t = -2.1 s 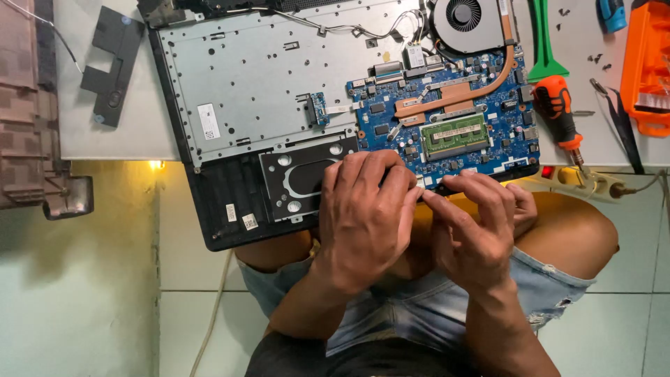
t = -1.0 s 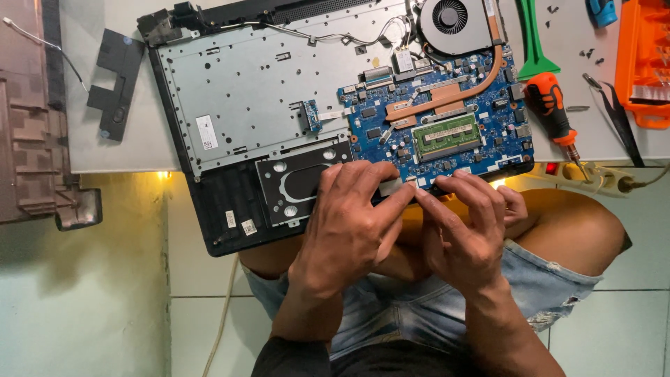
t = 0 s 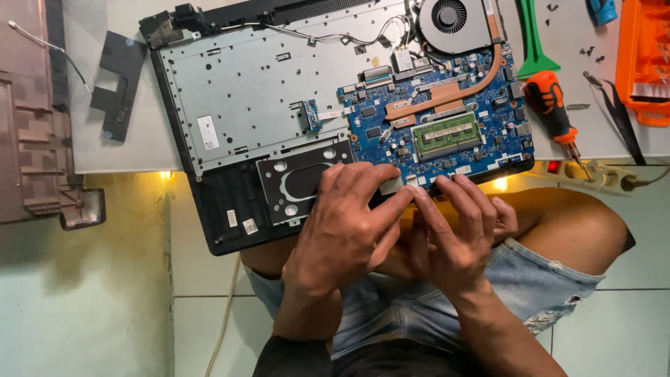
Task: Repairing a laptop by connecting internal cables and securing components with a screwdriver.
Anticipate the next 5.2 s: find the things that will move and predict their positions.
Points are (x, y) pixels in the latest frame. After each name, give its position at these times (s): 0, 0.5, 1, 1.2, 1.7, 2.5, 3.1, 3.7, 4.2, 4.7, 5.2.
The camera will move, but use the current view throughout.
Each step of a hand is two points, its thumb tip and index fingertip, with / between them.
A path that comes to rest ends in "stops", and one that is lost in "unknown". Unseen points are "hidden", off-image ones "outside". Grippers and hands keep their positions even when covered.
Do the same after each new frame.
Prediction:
left hand: (400, 215)/(407, 191) (408, 197)/(402, 182) (412, 193)/(398, 182) (412, 193)/(396, 182) (404, 200)/(404, 173) (410, 198)/(406, 171) (409, 197)/(402, 169) (406, 195)/(400, 173) (403, 195)/(399, 174) (401, 193)/(398, 174) (415, 195)/(399, 180)
right hand: (426, 212)/(415, 191) (440, 214)/(422, 192) (447, 209)/(424, 191) (446, 207)/(425, 190) (428, 193)/(416, 180) (433, 187)/(439, 198) (445, 190)/(424, 186) (447, 199)/(419, 192) (439, 198)/(416, 189) (437, 195)/(414, 186) (441, 193)/(429, 186)

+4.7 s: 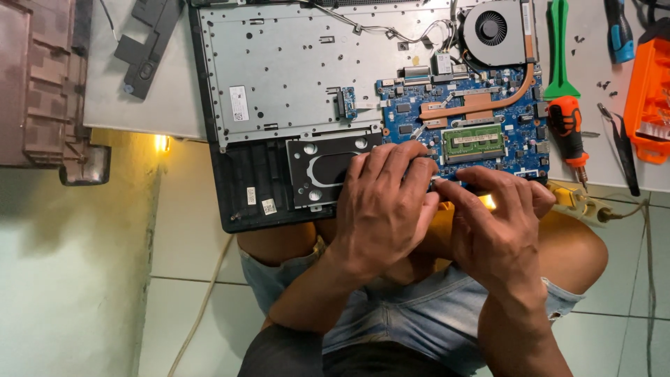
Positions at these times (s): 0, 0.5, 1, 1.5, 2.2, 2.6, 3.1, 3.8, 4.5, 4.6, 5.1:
left hand: (428, 188)/(431, 168) (441, 192)/(431, 173) (440, 191)/(431, 170) (439, 191)/(431, 170) (440, 193)/(433, 170) (442, 193)/(432, 169) (435, 192)/(431, 170) (442, 193)/(431, 172) stops
right hand: (463, 194)/(441, 183) (465, 192)/(456, 185) (470, 196)/(447, 187) (467, 195)/(446, 184) (466, 195)/(447, 187) (459, 191)/(446, 184) (462, 193)/(446, 180) (463, 183)/(467, 173) (447, 183)/(459, 192) (450, 184)/(462, 190) (450, 188)/(469, 189)

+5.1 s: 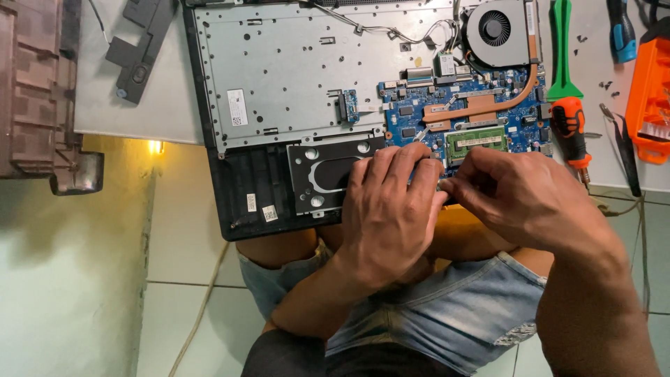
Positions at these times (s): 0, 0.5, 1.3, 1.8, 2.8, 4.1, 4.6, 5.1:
left hand: (444, 195)/(435, 171) (448, 203)/(437, 178) (441, 192)/(439, 169) (438, 194)/(437, 168) (443, 196)/(439, 167) (437, 191)/(440, 163) (447, 198)/(442, 174) (449, 209)/(447, 189)
right hand: (452, 190)/(470, 190) (487, 187)/(501, 205) (472, 205)/(445, 184) (465, 205)/(440, 190) (459, 177)/(458, 173) (448, 185)/(449, 177) (502, 320)/(488, 301) (577, 328)/(591, 319)

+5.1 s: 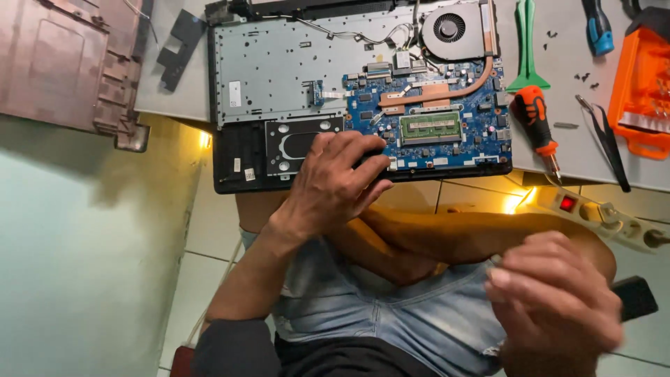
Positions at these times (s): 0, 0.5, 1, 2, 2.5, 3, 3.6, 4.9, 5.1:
left hand: (392, 179)/(386, 160) (389, 176)/(394, 160) (389, 164)/(388, 157) (390, 160)/(384, 161) (384, 173)/(388, 158) (393, 173)/(403, 168) (400, 173)/(395, 167) (397, 160)/(383, 138) (397, 159)/(380, 127)
right hand: (485, 288)/(496, 278) (464, 234)/(463, 223) (460, 235)/(456, 223) (449, 238)/(447, 222) (446, 239)/(444, 221) (443, 240)/(440, 222) stops

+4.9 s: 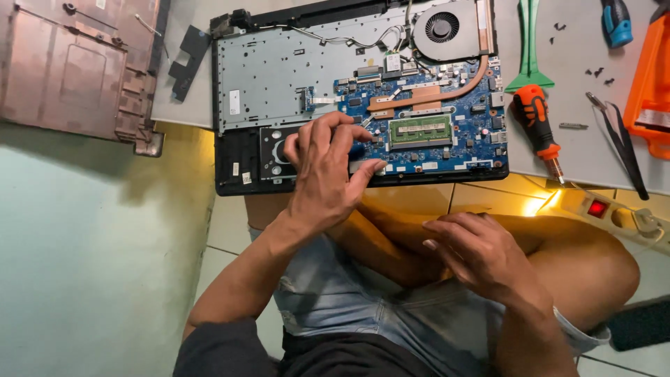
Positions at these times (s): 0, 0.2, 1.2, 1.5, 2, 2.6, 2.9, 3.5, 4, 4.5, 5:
left hand: (381, 164)/(368, 143) (383, 163)/(364, 131) (364, 191)/(383, 167) (365, 188)/(383, 165) (367, 192)/(383, 162) (375, 187)/(384, 162) (374, 193)/(384, 170) (368, 182)/(376, 160) (372, 191)/(378, 169) (371, 196)/(378, 169) (366, 200)/(369, 173)

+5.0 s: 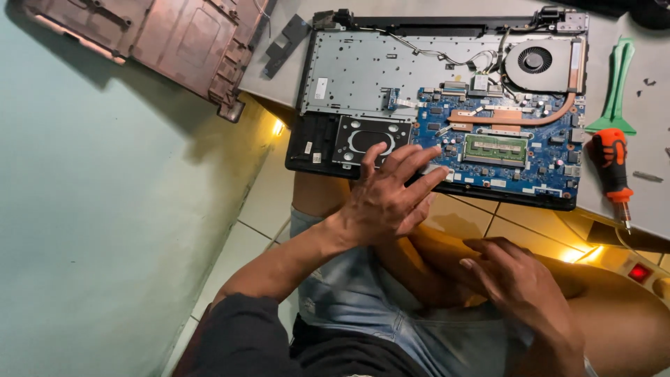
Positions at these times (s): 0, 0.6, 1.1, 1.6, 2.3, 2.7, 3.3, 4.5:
opened black laptop: (441, 106) (441, 106) (422, 100) (420, 104) (397, 119) (383, 140) (381, 173) (435, 132)
left hand: (430, 197)/(442, 171) (285, 151)/(273, 136) (287, 133)/(294, 124) (280, 141)/(278, 126) (266, 146)/(249, 129) (259, 143)/(237, 130) (258, 135)/(248, 119) (341, 204)/(318, 144)
right hand: (464, 267)/(469, 250) (463, 262)/(456, 249) (527, 212)/(573, 197) (523, 206)/(567, 186) (488, 235)/(495, 227) (453, 256)/(443, 246) (416, 295)/(413, 272) (378, 264)/(378, 253)

